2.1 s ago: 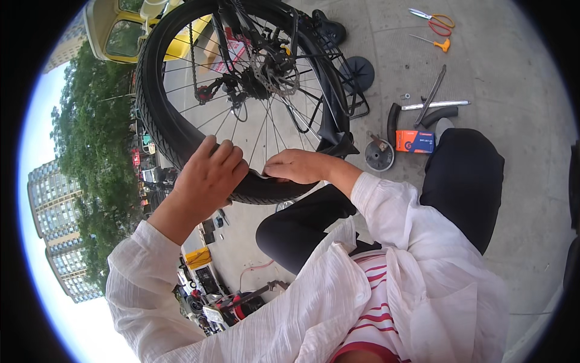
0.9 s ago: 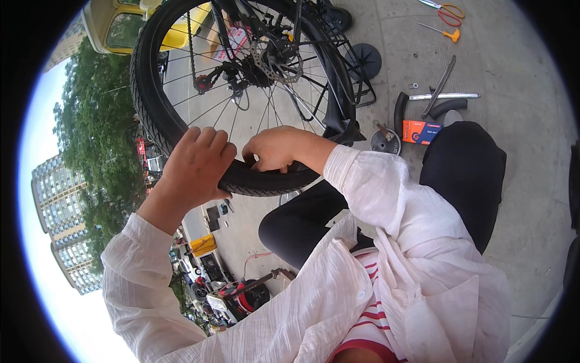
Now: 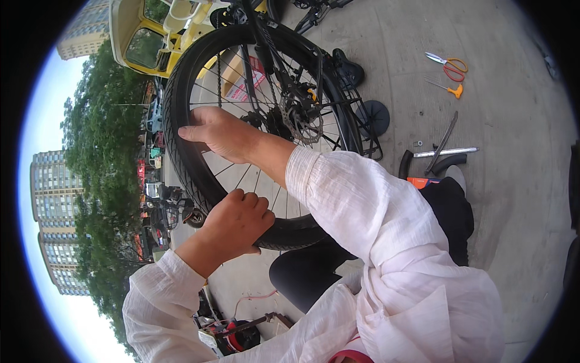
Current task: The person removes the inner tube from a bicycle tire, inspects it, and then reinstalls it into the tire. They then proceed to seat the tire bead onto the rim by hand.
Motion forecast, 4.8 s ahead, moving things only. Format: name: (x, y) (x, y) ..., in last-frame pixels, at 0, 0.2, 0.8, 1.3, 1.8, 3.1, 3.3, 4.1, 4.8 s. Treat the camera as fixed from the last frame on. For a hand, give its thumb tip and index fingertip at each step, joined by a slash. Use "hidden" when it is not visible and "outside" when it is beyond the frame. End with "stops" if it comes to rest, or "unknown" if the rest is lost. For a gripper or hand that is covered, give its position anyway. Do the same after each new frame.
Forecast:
black rubber inner tube: (295, 224) (300, 223) (326, 205) (304, 208) (300, 206) (309, 208) (314, 205) (297, 219) (300, 227)
spoked bicycle wheel with black tire: (263, 132) (260, 127) (260, 148) (252, 155) (255, 157) (269, 146) stops
left hand: (253, 251)/(258, 219) (263, 240)/(267, 224) (283, 243)/(280, 221) (254, 221)/(236, 208) (201, 151)/(195, 148) (265, 210)/(251, 206) (266, 210)/(252, 206) (265, 221)/(251, 209) (264, 220)/(250, 206)
right hand: (180, 132)/(172, 129) (185, 89)/(172, 90) (243, 88)/(240, 92) (357, 210)/(346, 192) (336, 230)/(331, 209) (347, 196)/(353, 187) (358, 194)/(360, 186) (326, 211)/(315, 189) (324, 242)/(324, 225)

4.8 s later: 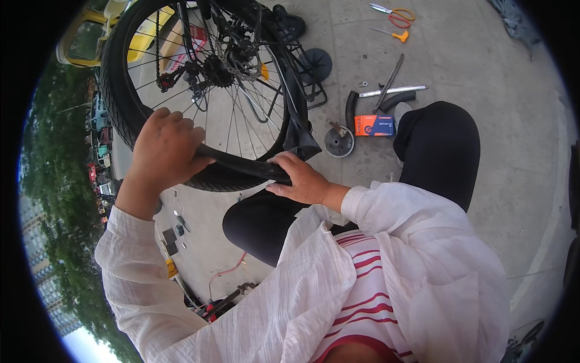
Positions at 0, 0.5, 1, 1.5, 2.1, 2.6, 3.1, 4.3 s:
black rubber inner tube: (246, 166) (258, 156) (255, 160) (210, 153) (178, 143) (262, 170) (162, 131) (226, 159)
spoked bicycle wheel with black tire: (204, 83) (202, 86) (203, 83) (201, 83) (202, 83) (207, 76) (209, 73) (214, 70)
left hand: (206, 160)/(189, 146) (239, 165)/(219, 159) (230, 161)/(219, 153) (237, 197)/(241, 182) (219, 192)/(217, 166) (197, 156)/(192, 148) (156, 136)/(145, 112) (164, 113)/(151, 106)
right hand: (275, 182)/(272, 164) (285, 158)/(280, 145) (284, 168)/(286, 147) (254, 167)/(239, 143) (233, 156)/(197, 145) (211, 160)/(191, 154) (201, 163)/(164, 141) (172, 149)/(145, 136)

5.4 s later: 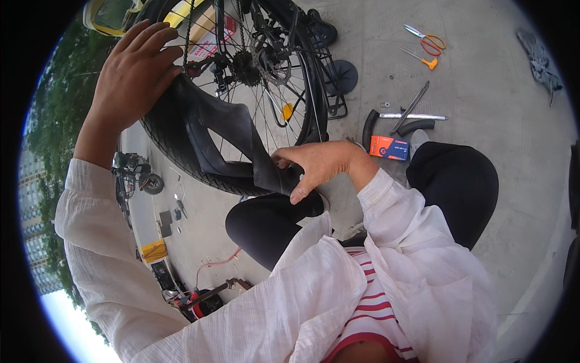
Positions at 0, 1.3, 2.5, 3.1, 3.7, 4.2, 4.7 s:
black rubber inner tube: (234, 132) (274, 98) (234, 116) (232, 110) (232, 109) (222, 109) (225, 99)
left hand: (172, 67)/(170, 47) (201, 81)/(197, 69) (246, 175)/(230, 156) (254, 149)/(243, 132) (244, 151)/(238, 127) (238, 153)/(250, 132) (269, 158)/(280, 149)
right hand: (295, 200)/(278, 164) (332, 134)/(336, 104) (276, 157)/(277, 142) (287, 156)/(285, 141) (287, 162)/(291, 149) (217, 126)/(214, 119) (225, 124)/(216, 95)

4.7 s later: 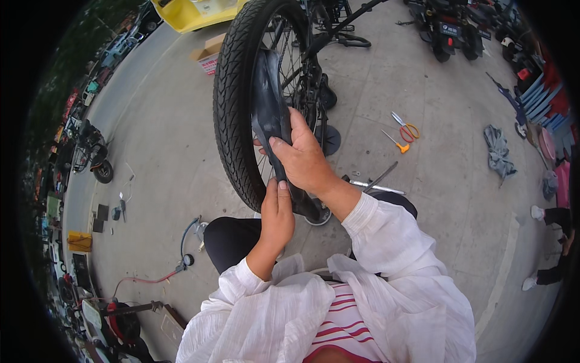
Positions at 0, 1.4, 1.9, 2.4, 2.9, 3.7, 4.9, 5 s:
black rubber inner tube: (270, 118) (235, 113) (267, 183) (265, 169) (264, 166) (275, 128) (283, 117) (286, 115)
spoked bicycle wheel with black tire: (267, 95) (286, 96) (287, 97) (289, 96) (279, 97) (290, 102) (259, 112) (259, 112)
left hand: (282, 182)/(286, 179) (259, 68)/(246, 30) (245, 107)/(247, 85) (251, 95)/(254, 82) (241, 114)/(242, 101) (290, 85)/(304, 63) (289, 219)/(274, 195) (295, 216)/(279, 192)
right hand: (271, 138)/(269, 111) (237, 119)/(234, 108) (230, 121)/(228, 113) (233, 119)/(232, 101) (241, 119)/(227, 113) (268, 137)/(255, 129) (293, 142)/(285, 136) (292, 142)/(285, 133)

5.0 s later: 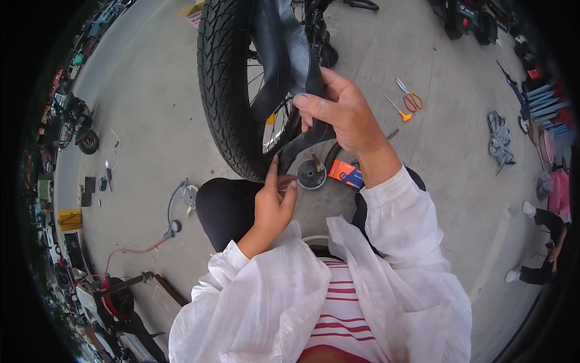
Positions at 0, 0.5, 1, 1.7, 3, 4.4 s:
black rubber inner tube: (290, 68) (290, 71) (290, 68) (279, 68) (284, 65) (272, 72)
spoked bicycle wheel with black tire: (256, 64) (256, 64) (256, 64) (246, 49) (255, 52) (258, 60)
left hand: (293, 184)/(275, 156) (310, 176)/(301, 156) (304, 163)/(312, 140) (250, 166)/(214, 149) (266, 149)/(231, 130) (255, 150)/(225, 131)
right hand: (300, 100)/(291, 88) (280, 127)/(290, 92) (314, 119)/(327, 119) (288, 121)/(280, 102) (273, 113)/(273, 89) (277, 125)/(282, 95)

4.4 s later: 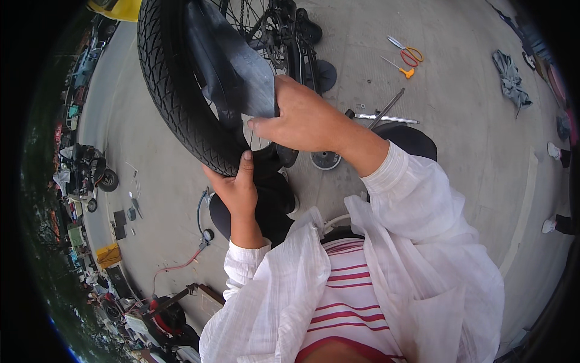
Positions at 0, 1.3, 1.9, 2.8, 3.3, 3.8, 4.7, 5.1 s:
black rubber inner tube: (234, 73) (210, 108) (227, 97) (277, 48) (263, 55) (248, 85) (245, 70) (246, 73)
spoked bicycle wheel with black tire: (222, 64) (211, 74) (222, 65) (220, 49) (226, 58) stops
left hand: (247, 151)/(215, 141) (245, 175)/(223, 157) (219, 152)/(195, 137) (246, 139)/(199, 134) (281, 149)/(251, 122) (264, 150)/(257, 140) (256, 158)/(239, 116) (233, 107)/(255, 88)
right hand: (254, 124)/(254, 90) (274, 183)/(251, 148) (253, 150)/(259, 120) (281, 84)/(274, 91) (277, 129)/(271, 124) (281, 147)/(281, 139) (274, 153)/(267, 124) (284, 161)/(272, 134)

